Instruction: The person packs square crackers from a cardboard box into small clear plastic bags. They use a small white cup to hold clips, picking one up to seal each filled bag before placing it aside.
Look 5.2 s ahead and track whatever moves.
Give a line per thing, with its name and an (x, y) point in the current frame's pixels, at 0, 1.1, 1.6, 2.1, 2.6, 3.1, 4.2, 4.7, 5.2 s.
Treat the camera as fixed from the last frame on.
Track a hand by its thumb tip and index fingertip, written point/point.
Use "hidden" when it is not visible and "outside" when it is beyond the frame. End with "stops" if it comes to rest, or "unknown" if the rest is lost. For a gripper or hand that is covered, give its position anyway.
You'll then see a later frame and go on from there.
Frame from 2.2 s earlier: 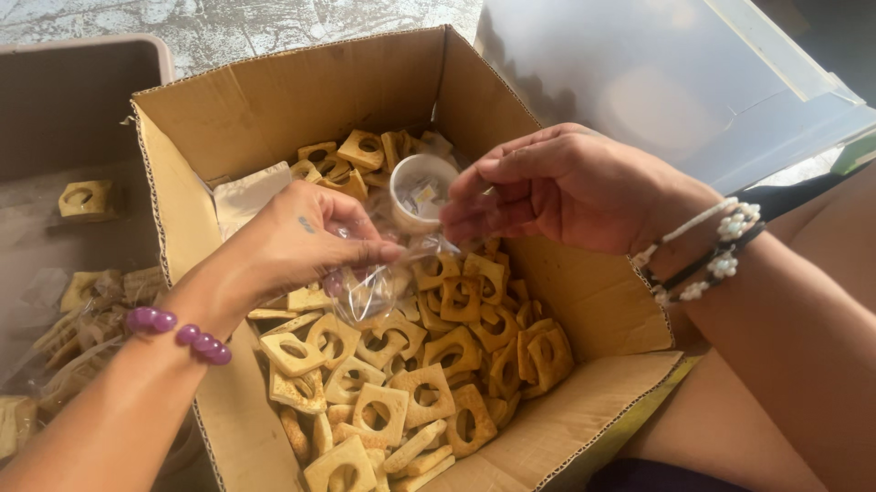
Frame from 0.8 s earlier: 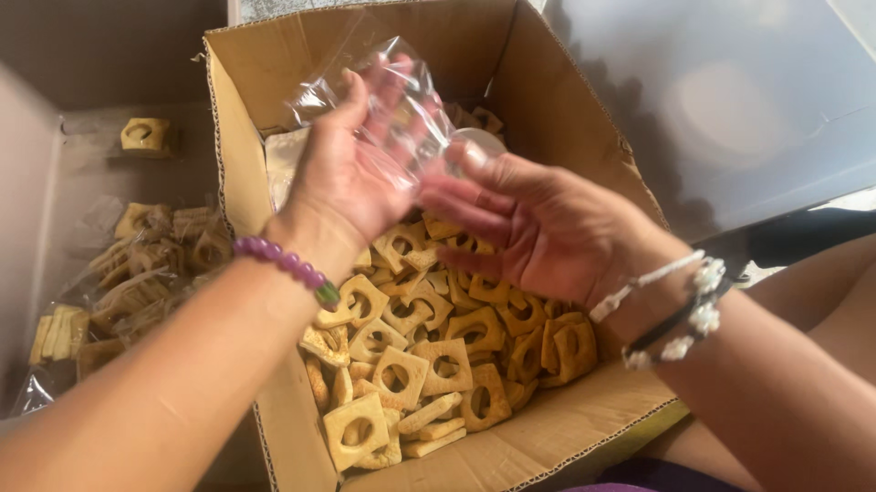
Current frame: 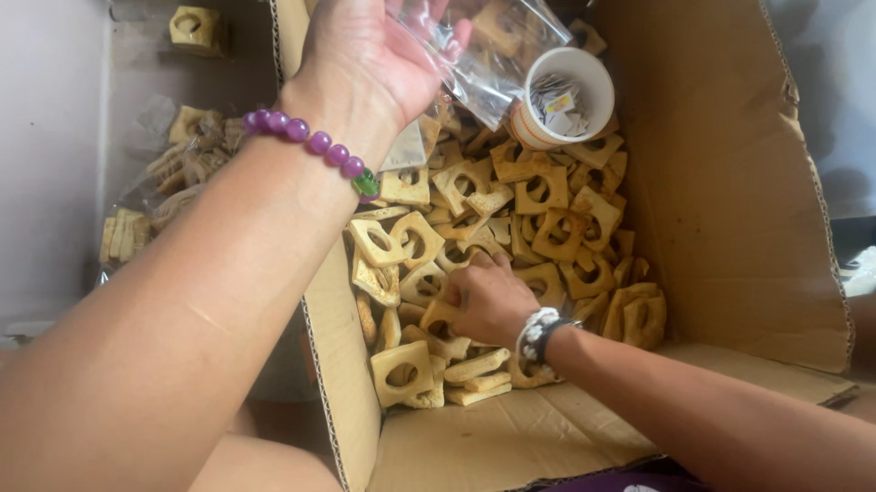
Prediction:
clear plastic bag: (486, 55) hidden hidden (493, 47) (494, 40) (498, 41) outside outside outside
stack of square crackers: (443, 320) (456, 261) (472, 260) (479, 248) (492, 255) (489, 257) (532, 356) outside (601, 3)
right hand: (445, 317)/(457, 308) (466, 264)/(459, 261) (502, 267)/(481, 224) (500, 245)/(506, 223) (507, 245)/(502, 227) (508, 250)/(504, 223) (546, 355)/(537, 318) (660, 34)/outside (628, 40)/(644, 18)

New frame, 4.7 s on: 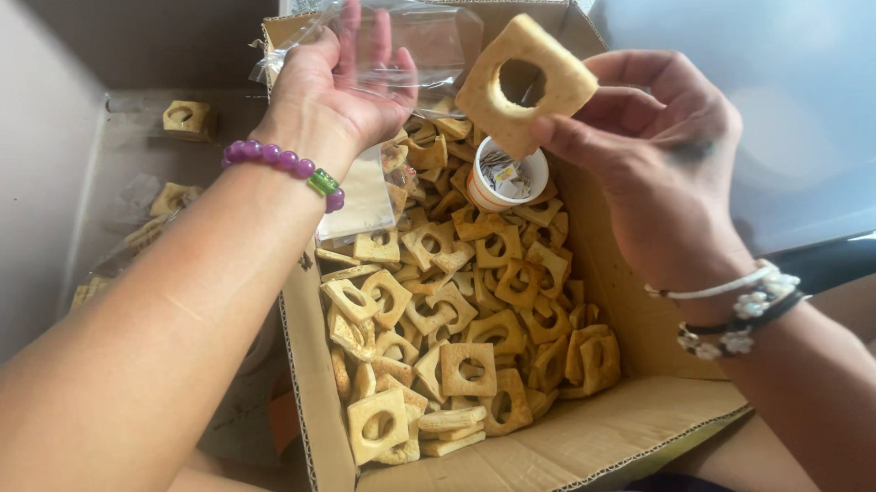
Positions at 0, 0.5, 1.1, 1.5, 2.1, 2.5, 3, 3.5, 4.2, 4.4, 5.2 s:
clear plastic bag: (390, 55) (389, 61) (462, 62) (514, 43) (548, 17) (488, 91) (539, 61) (536, 46) (526, 53) (517, 47) (558, 52)
stack of square crackers: (526, 85) (494, 99) (476, 62) outside (497, 2) (464, 88) (491, 42) (490, 41) (505, 42) (494, 30) (499, 31)
left hand: (320, 28)/(334, 16) (333, 0)/outside outside (519, 19)/(518, 8) outside/(454, 69) outside/(510, 35) outside outside/(483, 3) outside/(480, 44) outside/(478, 9) outside/(480, 28)
right hand: (547, 114)/(577, 70) (529, 117)/(543, 100) (515, 87)/(508, 103) (517, 37)/(520, 49) outside (482, 122)/(481, 71) (518, 78)/(523, 42) (530, 74)/(541, 21) (547, 66)/(551, 14) (507, 70)/(534, 33) (498, 98)/(515, 52)

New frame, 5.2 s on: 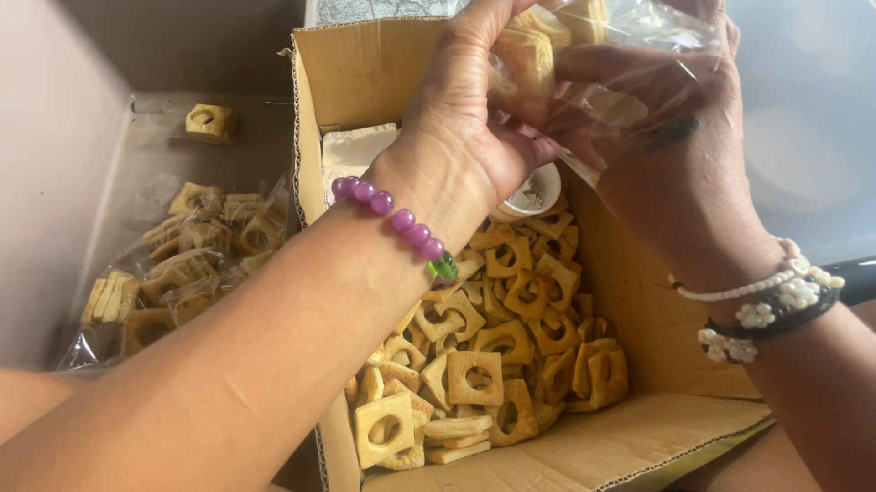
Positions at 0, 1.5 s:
clear plastic bag: (595, 75) (567, 107)
stack of square crackers: (541, 52) (524, 112)
left hand: outside/(515, 48) (517, 52)/(499, 95)
right hand: (540, 114)/(559, 72) (599, 129)/(585, 83)

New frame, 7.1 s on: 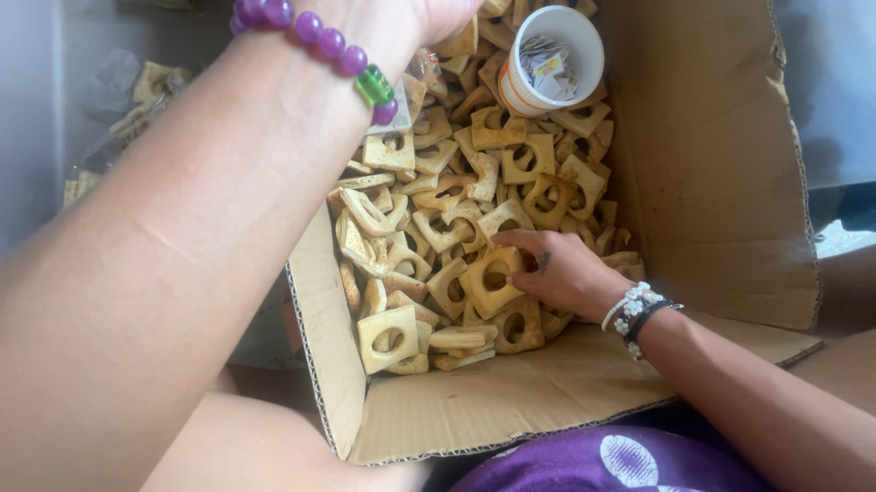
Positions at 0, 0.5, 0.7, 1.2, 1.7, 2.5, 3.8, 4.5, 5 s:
clear plastic bag: hidden (560, 4) outside outside outside stops
stack of square crackers: hidden hidden hidden hidden hidden (561, 198) (559, 187) (548, 217) (545, 250)
right hand: (511, 280)/(494, 235) (499, 275)/(486, 242) (500, 266)/(505, 256) (584, 177)/(590, 156) (629, 180)/(624, 159) (592, 200)/(601, 184) (570, 178)/(564, 166) (533, 202)/(529, 177) (550, 181)/(549, 180)

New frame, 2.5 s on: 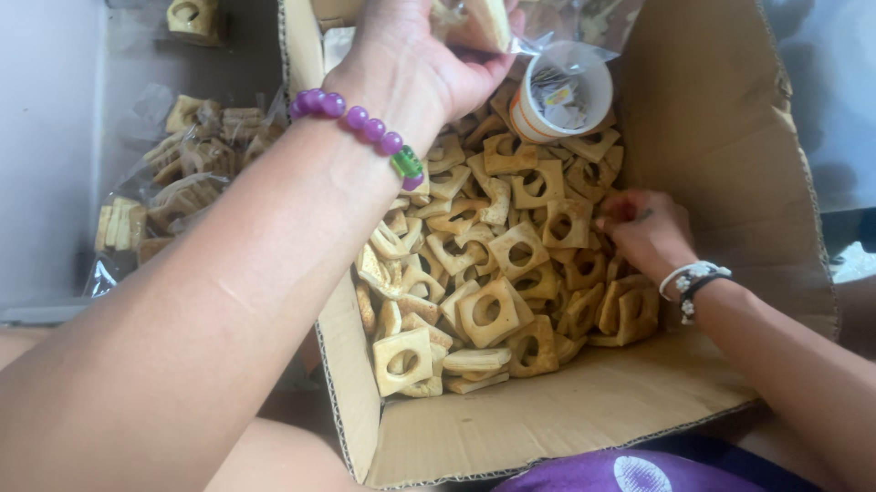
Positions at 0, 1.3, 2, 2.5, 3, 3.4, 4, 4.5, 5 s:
stack of square crackers: (567, 224) (564, 214) (555, 243) (554, 276) (553, 280) (557, 282) (562, 273) (552, 262) (549, 267)
left hand: outside/(455, 8) outside outside outside outside outside outside outside outside
right hand: (596, 225)/(605, 209) (574, 205)/(568, 194) (539, 229)/(534, 205) (555, 209)/(553, 207) (560, 282)/(574, 261) (566, 279)/(576, 261) (572, 264)/(579, 251) (564, 271)/(572, 244) (565, 258)/(577, 232)

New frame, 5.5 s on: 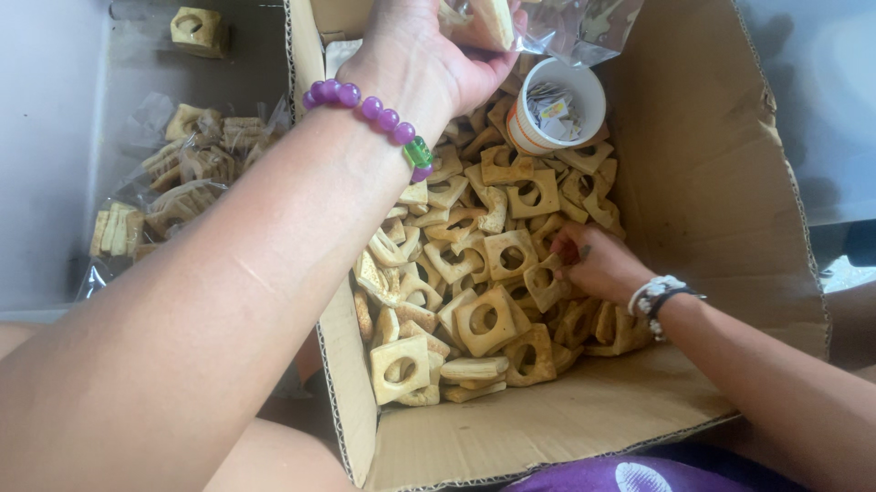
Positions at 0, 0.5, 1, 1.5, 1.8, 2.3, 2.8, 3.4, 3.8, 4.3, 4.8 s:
clear plastic bag: (554, 29) (551, 25) (552, 22) (553, 20) (549, 22) (542, 27) (526, 8) outside outside outside outside
stack of square crackers: (479, 23) (475, 20) (480, 19) (480, 17) (477, 19) (473, 26) (470, 13) outside outside outside outside
stack of square crackers: (546, 280) (593, 214) (561, 237) (556, 241) (556, 243) (556, 241) (739, 11) outside outside outside outside
left hand: outside outside outside/(465, 11) outside/(464, 3) outside/(457, 6) (381, 3)/(428, 25) outside/(471, 7) outside outside outside outside
right hand: (557, 270)/(557, 251) (610, 208)/(600, 185) (578, 233)/(554, 211) (573, 238)/(570, 216) (573, 241)/(569, 230) (575, 242)/(567, 220) (714, 55)/(713, 5) outside outside outside outside

